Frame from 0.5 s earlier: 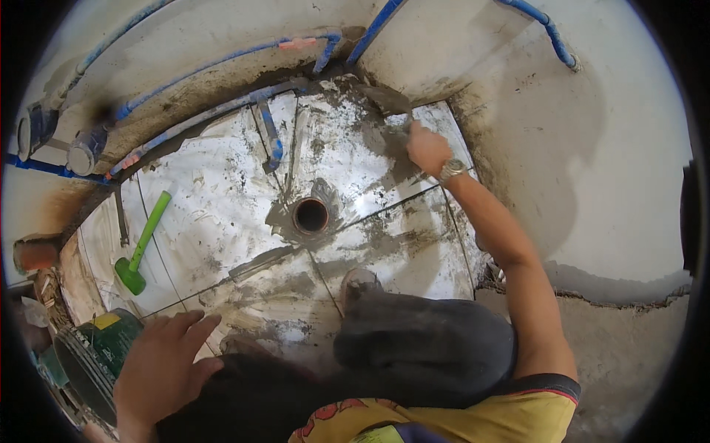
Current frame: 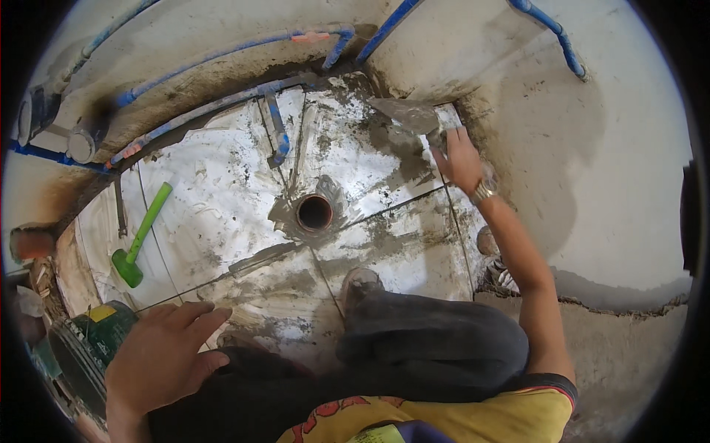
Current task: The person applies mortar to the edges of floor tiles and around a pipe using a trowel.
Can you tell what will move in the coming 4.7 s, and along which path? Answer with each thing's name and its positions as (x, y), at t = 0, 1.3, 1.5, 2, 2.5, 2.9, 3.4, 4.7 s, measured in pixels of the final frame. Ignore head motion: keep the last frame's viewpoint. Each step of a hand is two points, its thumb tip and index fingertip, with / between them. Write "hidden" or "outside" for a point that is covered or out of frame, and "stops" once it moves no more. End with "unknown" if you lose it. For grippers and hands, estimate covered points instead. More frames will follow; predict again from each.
metal masonry trowel: (422, 122) (330, 127) (322, 123) (339, 115) (314, 126) (314, 113) (336, 123) (364, 100)
left hand: (224, 366)/(221, 317) (209, 399)/(190, 349) (215, 402)/(191, 349) (212, 404)/(192, 351) (214, 413)/(189, 360) (214, 411)/(191, 358) (216, 409)/(193, 357) (220, 409)/(194, 357)
right hand: (438, 149)/(446, 137) (326, 125)/(332, 136) (324, 114)/(327, 131) (342, 117)/(336, 127) (316, 124)/(330, 131) (314, 109)/(325, 121) (340, 121)/(353, 129) (367, 119)/(372, 118)

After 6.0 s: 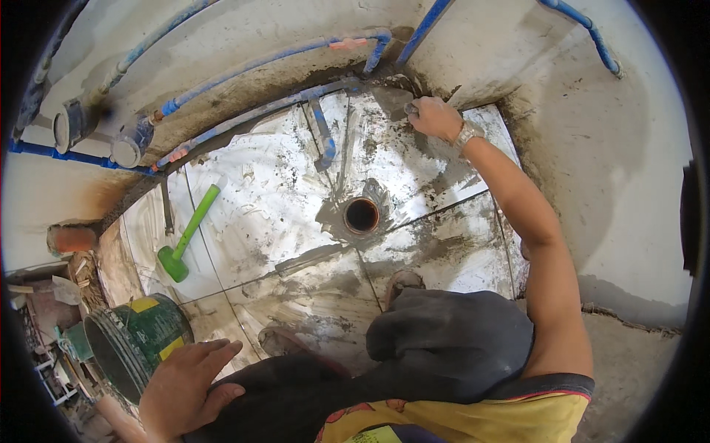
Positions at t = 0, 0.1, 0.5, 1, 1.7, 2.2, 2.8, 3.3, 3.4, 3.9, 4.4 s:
metal masonry trowel: (406, 109) (399, 106) (401, 101) (417, 117) (385, 136) (392, 122) (427, 139) (447, 132) (440, 138) (415, 120) (406, 102)
left hand: (249, 396)/(233, 349) (249, 397)/(231, 350) (249, 394)/(232, 346) (245, 387)/(229, 349) (225, 363)/(218, 330) (212, 358)/(217, 336) (230, 348)/(228, 314) (227, 357)/(221, 321) (229, 355)/(223, 320) (227, 354)/(224, 320) (227, 344)/(221, 314)
right hand: (409, 115)/(416, 114) (408, 116)/(415, 115) (411, 112)/(413, 107) (421, 124)/(431, 130) (373, 132)/(363, 137) (387, 128)/(383, 137) (429, 149)/(429, 155) (455, 143)/(454, 142) (446, 147)/(446, 147) (414, 124)/(417, 133) (404, 116)/(408, 117)

